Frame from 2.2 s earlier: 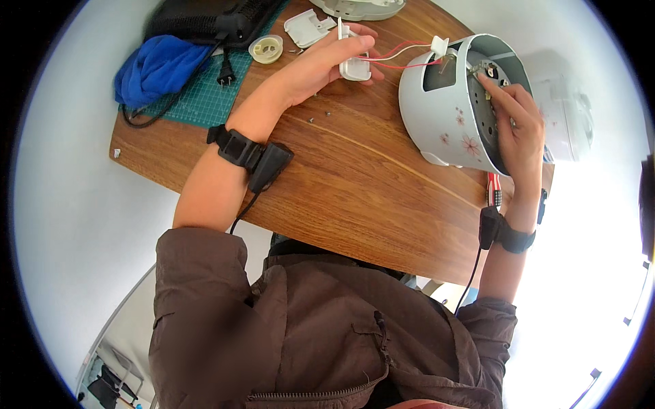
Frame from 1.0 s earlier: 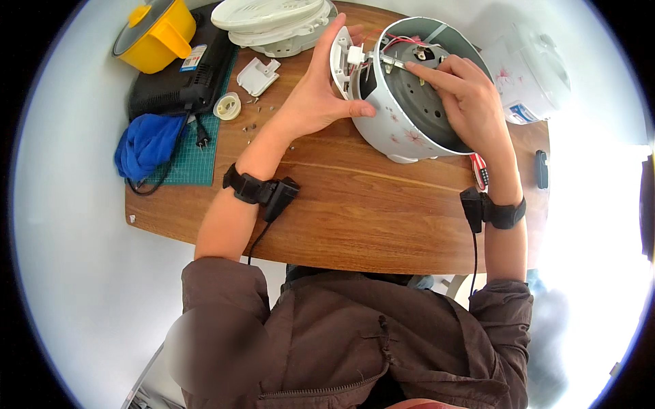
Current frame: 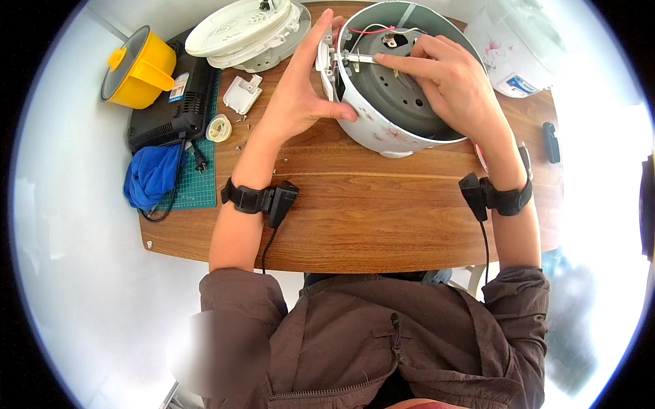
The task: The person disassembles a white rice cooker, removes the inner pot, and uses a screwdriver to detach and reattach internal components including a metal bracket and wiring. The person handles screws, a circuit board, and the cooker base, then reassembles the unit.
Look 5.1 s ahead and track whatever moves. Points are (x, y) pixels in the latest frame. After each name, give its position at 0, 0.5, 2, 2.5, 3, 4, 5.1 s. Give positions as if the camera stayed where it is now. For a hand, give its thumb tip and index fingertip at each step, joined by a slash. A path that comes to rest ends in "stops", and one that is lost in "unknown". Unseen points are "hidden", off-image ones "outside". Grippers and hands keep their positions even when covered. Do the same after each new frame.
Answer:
white floral rice cooker body: (407, 79) (407, 79) (400, 79) (397, 77) (395, 79) (388, 81) (397, 77)
left hand: (360, 130)/(329, 15) (354, 126)/(320, 17) (335, 91)/(309, 33) (331, 77)/(314, 28) (333, 72)/(317, 26) (333, 71)/(309, 35) (345, 77)/(319, 36)
right hand: (419, 69)/(385, 62) (418, 70)/(385, 61) (418, 70)/(381, 58) (410, 71)/(376, 59) (410, 69)/(374, 58) (405, 68)/(369, 57) (280, 143)/(280, 141)

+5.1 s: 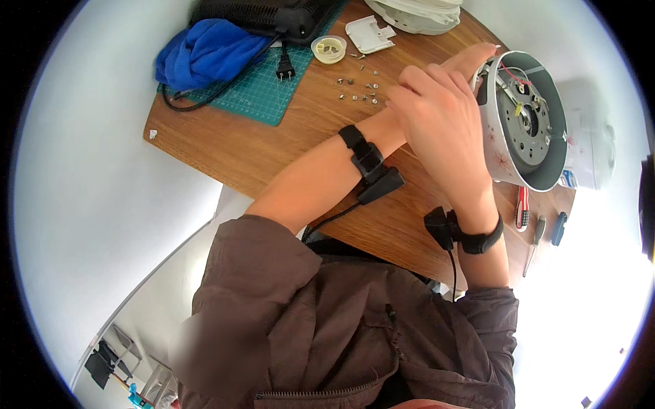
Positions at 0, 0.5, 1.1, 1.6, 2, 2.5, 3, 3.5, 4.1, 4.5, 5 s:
white plastic control panel: (481, 72) (476, 75) (478, 75) (473, 68) (464, 58) (462, 56) (459, 54) (453, 53) (461, 58) (461, 57) (454, 55)
small metal screw: hidden hidden hidden hidden hidden hidden hidden hidden (559, 159) (571, 167) (574, 184)
left hand: (479, 91)/(487, 48) (483, 86)/(497, 49) (481, 91)/(493, 50) (478, 79)/(491, 44) (468, 72)/(478, 37) (467, 71)/(475, 34) (464, 69)/(471, 31) (456, 67)/(464, 30) (463, 71)/(473, 35) (466, 72)/(471, 33) (458, 70)/(464, 31)
right hand: (404, 105)/(403, 102) (384, 92)/(387, 93) (396, 102)/(397, 97) (483, 208)/(485, 207) (492, 216)/(494, 216) (494, 206)/(496, 203) (518, 189)/(519, 184) (519, 146)/(517, 145) (566, 160)/(563, 156) (573, 170)/(573, 167) (576, 185)/(579, 187)

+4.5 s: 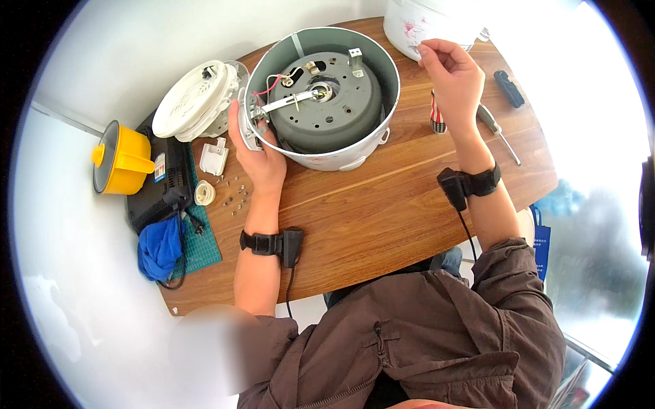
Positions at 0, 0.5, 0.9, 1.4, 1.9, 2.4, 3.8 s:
stars-and-stripes screwdriver: (437, 112) (437, 112) (437, 112) (437, 112) (437, 112) (437, 112) (457, 102)
small metal screw: (418, 48) (435, 56) (437, 58) (435, 64) (434, 65) (447, 63) (480, 67)
right hand: (421, 49)/(421, 45) (437, 54)/(442, 51) (449, 58)/(454, 58) (443, 60)/(447, 59) (438, 64)/(441, 65) (454, 61)/(458, 61) (450, 86)/(453, 87)

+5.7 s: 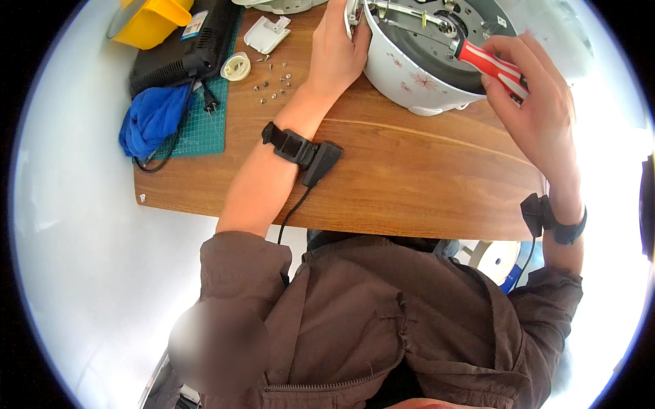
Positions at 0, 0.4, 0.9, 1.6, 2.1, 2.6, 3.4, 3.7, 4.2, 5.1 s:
white plastic control panel: (353, 14) (354, 20) (355, 24) (355, 24) (356, 26) (352, 26) (350, 24) (350, 24) (360, 22) (362, 24)
stars-and-stripes screwdriver: (481, 59) (461, 52) (457, 51) (455, 49) (455, 48) (453, 52) (458, 49) (457, 54) (461, 56) (465, 57)
right hand: (494, 74)/(490, 49) (474, 65)/(468, 41) (469, 62)/(464, 38) (467, 60)/(463, 39) (467, 63)/(465, 39) (481, 73)/(478, 47) (487, 76)/(492, 47) (486, 78)/(488, 45) (489, 77)/(488, 54) (501, 71)/(496, 49)

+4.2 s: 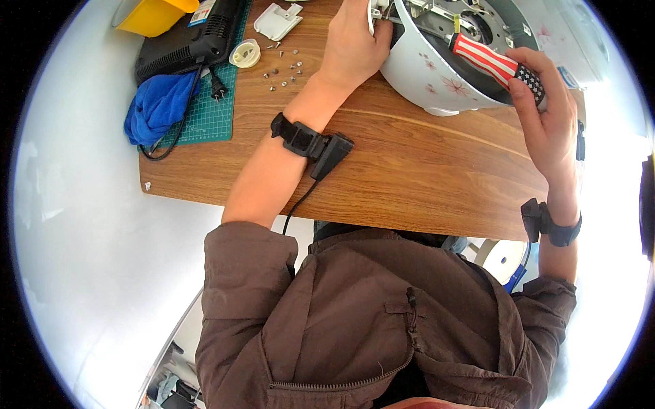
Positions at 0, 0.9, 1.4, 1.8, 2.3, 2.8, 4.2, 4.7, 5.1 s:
white plastic control panel: (376, 13) (378, 16) (376, 12) (369, 9) (372, 10) (371, 2) (346, 2) (342, 2) outside
stars-and-stripes screwdriver: (480, 56) (485, 57) (493, 60) (489, 67) (479, 63) (471, 48) (599, 101) (555, 95) (501, 56)
small metal screw: hidden hidden hidden hidden (387, 34) (373, 36) hidden hidden hidden
left hand: (383, 12)/outside (385, 12)/outside (385, 10)/outside (380, 12)/outside (382, 17)/outside (377, 5)/outside (365, 17)/outside (357, 11)/outside (366, 15)/outside
right hand: (508, 80)/(508, 57) (520, 75)/(517, 52) (526, 82)/(527, 61) (520, 91)/(524, 71) (514, 84)/(515, 63) (510, 65)/(503, 42) (610, 111)/(607, 94) (578, 132)/(601, 99) (530, 118)/(548, 55)

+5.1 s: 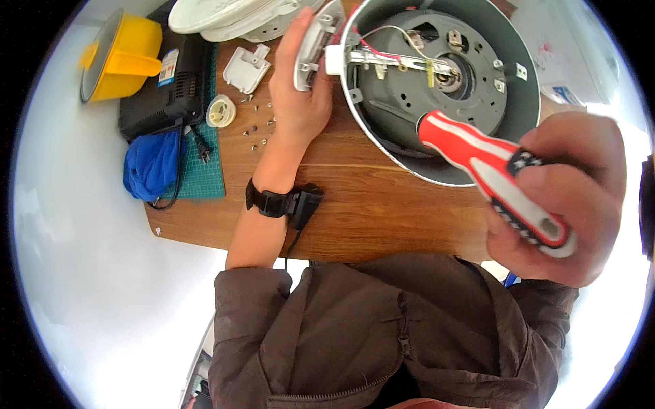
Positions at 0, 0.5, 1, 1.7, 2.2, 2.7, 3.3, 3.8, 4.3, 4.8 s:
white floral rice cooker body: (438, 87) (438, 87) (438, 87) (438, 87) (438, 87) (438, 87) (438, 87) (438, 87) (438, 87) (430, 71)
white plastic control panel: (316, 46) (318, 46) (320, 45) (311, 48) (310, 47) (311, 46) (305, 38) (308, 56) (314, 60) (314, 60)
stars-and-stripes screwdriver: (466, 148) (390, 135) (350, 132) (340, 112) (340, 109) (595, 111) (505, 182) (490, 165) (487, 170) (487, 170)
left hand: (330, 59)/(298, 17) (332, 56)/(312, 13) (335, 53)/(318, 8) (330, 53)/(309, 10) (326, 55)/(306, 11) (329, 56)/(302, 16) (326, 48)/(297, 12) (315, 63)/(293, 27) (290, 70)/(279, 38) (318, 28)/(329, 39)
right hand: (493, 207)/(520, 172) (431, 153)/(414, 117) (403, 140)/(371, 102) (375, 127)/(340, 86) (382, 134)/(341, 93) (616, 157)/(624, 109) (517, 196)/(519, 172) (503, 178)/(504, 154) (538, 136)/(516, 97) (497, 119)/(491, 84)

